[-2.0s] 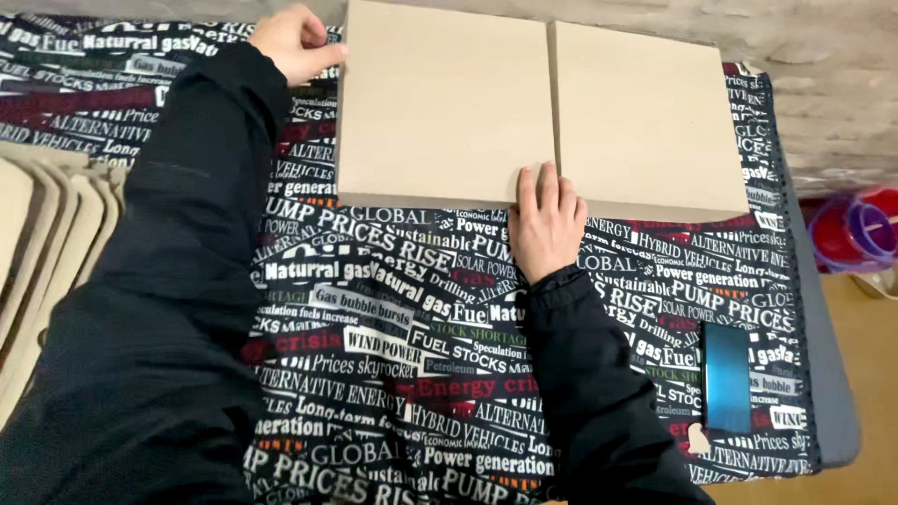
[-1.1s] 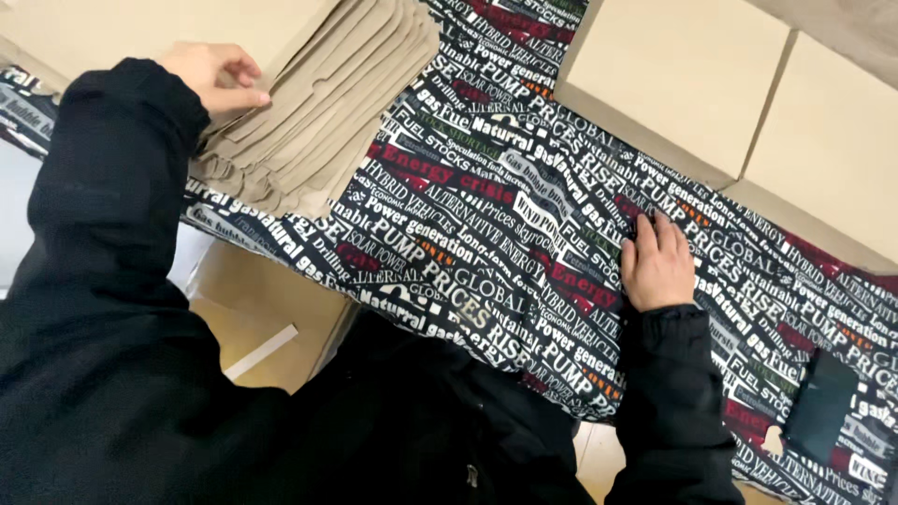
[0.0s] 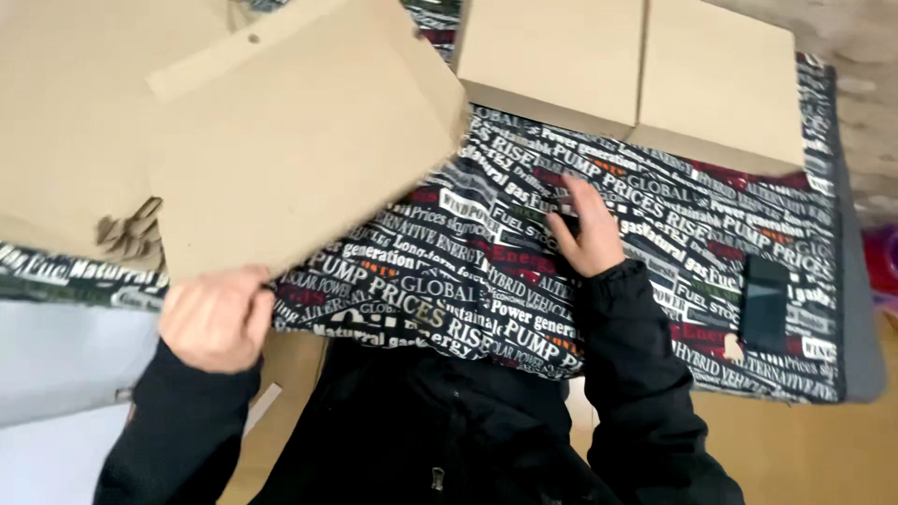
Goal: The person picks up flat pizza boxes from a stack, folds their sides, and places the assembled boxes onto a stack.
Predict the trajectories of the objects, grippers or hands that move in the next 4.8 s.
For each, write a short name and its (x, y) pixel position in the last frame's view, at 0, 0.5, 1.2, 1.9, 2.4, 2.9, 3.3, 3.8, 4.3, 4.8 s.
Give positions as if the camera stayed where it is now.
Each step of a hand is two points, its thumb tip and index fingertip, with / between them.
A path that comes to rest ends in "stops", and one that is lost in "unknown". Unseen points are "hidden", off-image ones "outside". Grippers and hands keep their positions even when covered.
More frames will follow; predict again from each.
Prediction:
cardboard pizza box base: (302, 133) (505, 283) (563, 264) (549, 241) (558, 240) (567, 230) (561, 223) (540, 222) stops
left hand: (249, 277)/(262, 271) (355, 254)/(364, 270) (445, 372)/(449, 366) (446, 314)/(440, 312) (447, 332)/(441, 330) (451, 324)/(460, 310) (415, 156)/(431, 121) (446, 126)/(455, 111) (450, 125)/(458, 114) (514, 314)/(521, 299)
right hand: (552, 215)/(564, 179) (588, 366)/(588, 359) (530, 363)/(554, 365) (510, 344)/(525, 343) (515, 345)/(528, 342) (515, 344)/(519, 336) (542, 348)/(540, 340) (508, 342)/(509, 331) (502, 332)/(502, 306) (652, 344)/(642, 321)

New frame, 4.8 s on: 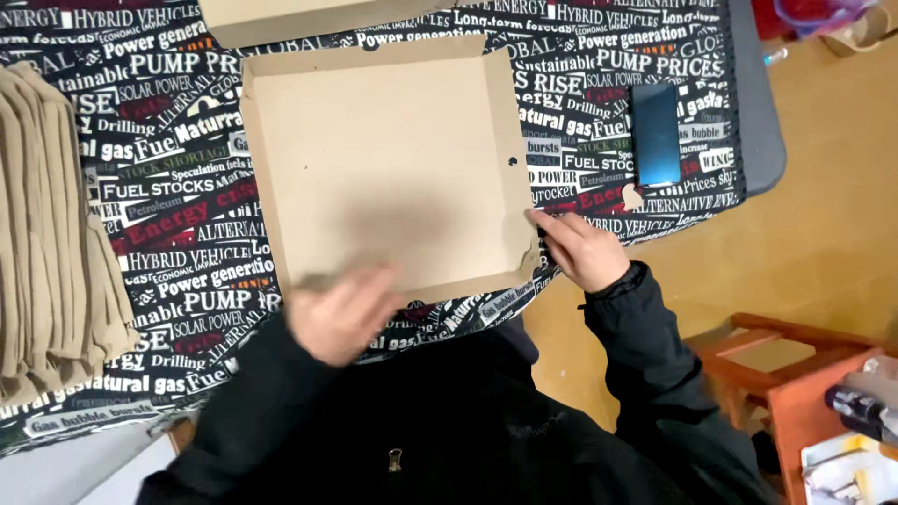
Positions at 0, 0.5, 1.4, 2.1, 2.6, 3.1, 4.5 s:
cardboard pizza box base: (390, 171) (405, 223) (326, 205) (303, 226) (301, 232) (310, 381) (310, 381)
cardboard pizza box lid: outside outside outside outside outside outside (186, 225)
left hand: (390, 293)/(390, 275) (451, 347)/(442, 344) (343, 317)/(341, 312) (260, 315)/(245, 298) outside outside (108, 308)/(121, 303)
right hand: (552, 235)/(535, 217) (521, 317)/(518, 304) (385, 287)/(404, 282) (398, 296)/(399, 261) (455, 272)/(465, 263) (440, 299)/(441, 275) (386, 148)/(372, 111)

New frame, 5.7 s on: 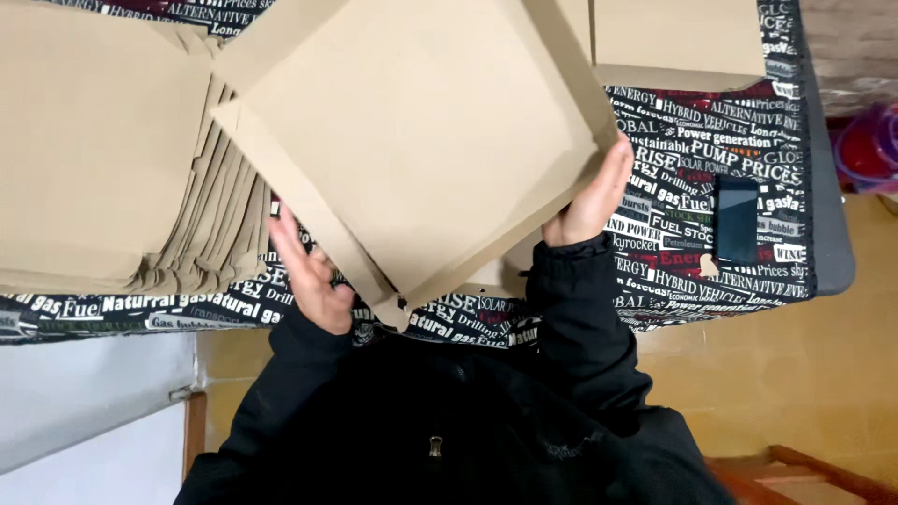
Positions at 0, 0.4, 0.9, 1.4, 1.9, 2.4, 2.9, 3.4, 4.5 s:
cardboard pizza box base: (498, 269) (498, 269) (498, 269) (498, 269) (498, 269) (498, 269) (498, 269) (498, 269) (491, 181)
cardboard pizza box lid: (418, 133) (470, 124) (469, 121) (470, 119) (483, 182) (485, 204) (524, 208) (536, 207) (728, 159)
left hand: (343, 295)/(270, 223) (422, 291)/(423, 281) (426, 273)/(421, 273) (399, 257)/(397, 254) (339, 309)/(341, 307) (341, 321)/(344, 321) (369, 322)/(367, 322) (370, 306)/(369, 308) (401, 283)/(392, 282)
right hand: (629, 141)/(616, 125) (661, 153)/(654, 142) (653, 154)/(648, 146) (632, 189)/(618, 178) (649, 126)/(637, 93) (640, 117)/(615, 101) (672, 128)/(642, 105) (691, 140)/(650, 136) (665, 268)/(718, 253)

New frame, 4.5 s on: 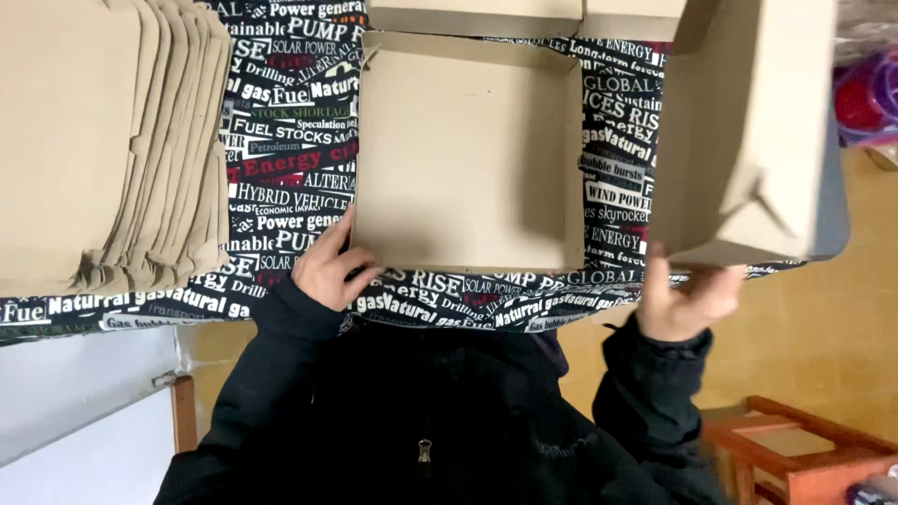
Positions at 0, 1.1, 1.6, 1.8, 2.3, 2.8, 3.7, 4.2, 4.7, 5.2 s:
cardboard pizza box lid: (744, 126) (464, 151) (487, 123) (497, 102) (537, 18) outside outside outside outside (425, 8)
cardboard pizza box lid: (59, 140) (59, 140) (59, 140) (59, 140) (59, 140) (59, 140) (59, 140) (59, 140) (59, 140) outside
left hand: (379, 266)/(369, 265) (340, 177)/(325, 137) (379, 21)/(377, 28) (357, 6)/(362, 2) outside outside (417, 21)/outside (414, 7)/outside outside (166, 181)/(136, 161)
right hand: (661, 244)/(720, 228) (519, 258)/(539, 222) (540, 265)/(580, 226) (539, 260)/(579, 213) (595, 169)/(615, 138) (591, 38)/(605, 20) outside outside outside (537, 166)/(538, 145)

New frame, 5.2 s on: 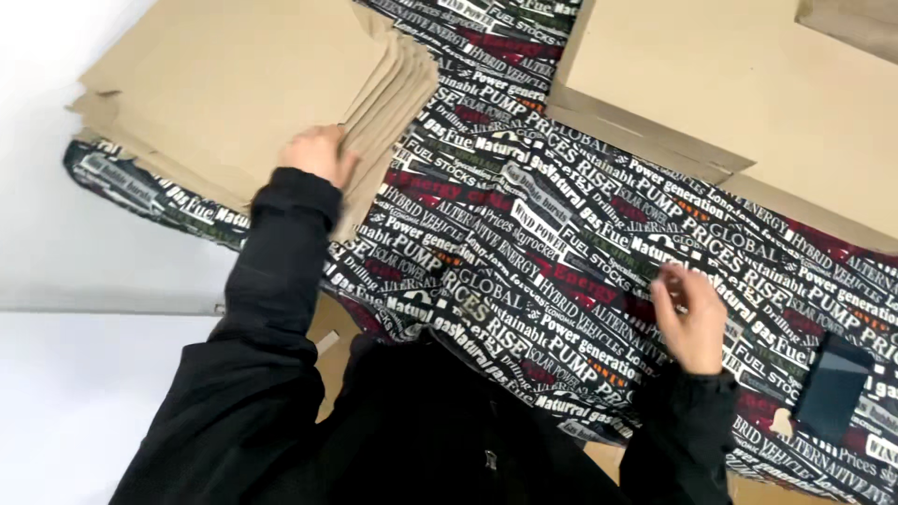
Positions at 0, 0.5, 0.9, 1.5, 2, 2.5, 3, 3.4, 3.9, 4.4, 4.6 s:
cardboard pizza box lid: (239, 84) (258, 84) (240, 70) (513, 257) (534, 238) (541, 240) (526, 233) (524, 218) (542, 246) (542, 234) (563, 241)
left hand: (356, 157)/(345, 134) (316, 170)/(310, 140) (291, 147)/(297, 136) (428, 355)/(445, 348) (413, 348)/(425, 284) (438, 296)/(427, 294) (406, 247)/(408, 249) (453, 274)/(465, 261) (440, 318)/(434, 317) (457, 311)/(462, 301) (477, 322)/(483, 293)
right hand: (655, 283)/(664, 266) (631, 322)/(635, 308) (630, 323)/(633, 309) (571, 371)/(627, 348) (573, 357)/(586, 358) (560, 352)/(570, 353) (542, 384)/(558, 348) (562, 336)/(566, 317) (498, 343)/(513, 347) (501, 331)/(506, 329) (521, 341)/(529, 343)

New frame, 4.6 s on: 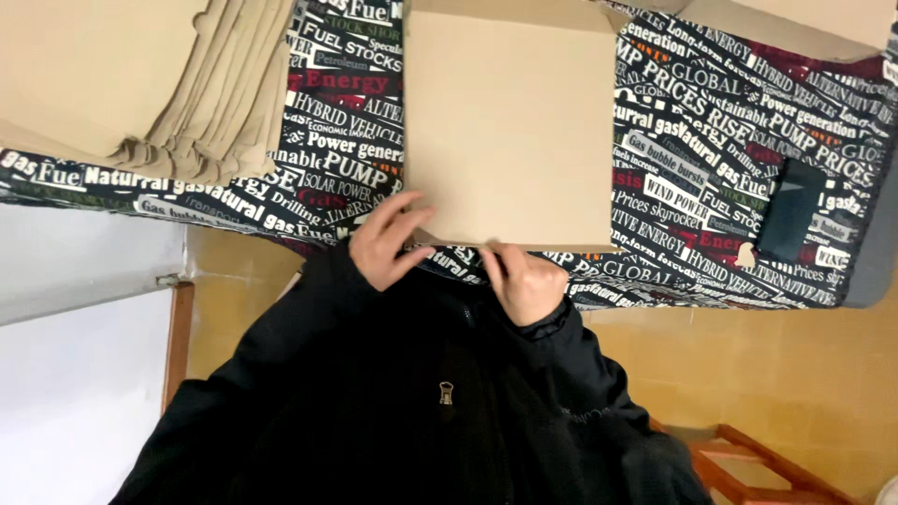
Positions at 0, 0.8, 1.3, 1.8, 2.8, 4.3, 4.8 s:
cardboard pizza box lid: (509, 126) (544, 118) (645, 155) (656, 153) stops
cardboard pizza box base: (84, 56) outside (56, 28) (332, 131) (343, 124) (331, 102) (330, 99)
left hand: (436, 244)/(433, 210) (139, 101)/(135, 82) (162, 147)/(181, 135) (319, 281)/(331, 269) (312, 295)/(310, 287) (294, 241)/(293, 242) (308, 243)/(295, 248)
right hand: (487, 250)/(496, 250) (553, 242)/(555, 231) (594, 284)/(623, 248) (513, 192)/(534, 166) (555, 163)/(530, 129) (529, 140)/(512, 134) (527, 147)/(509, 147)

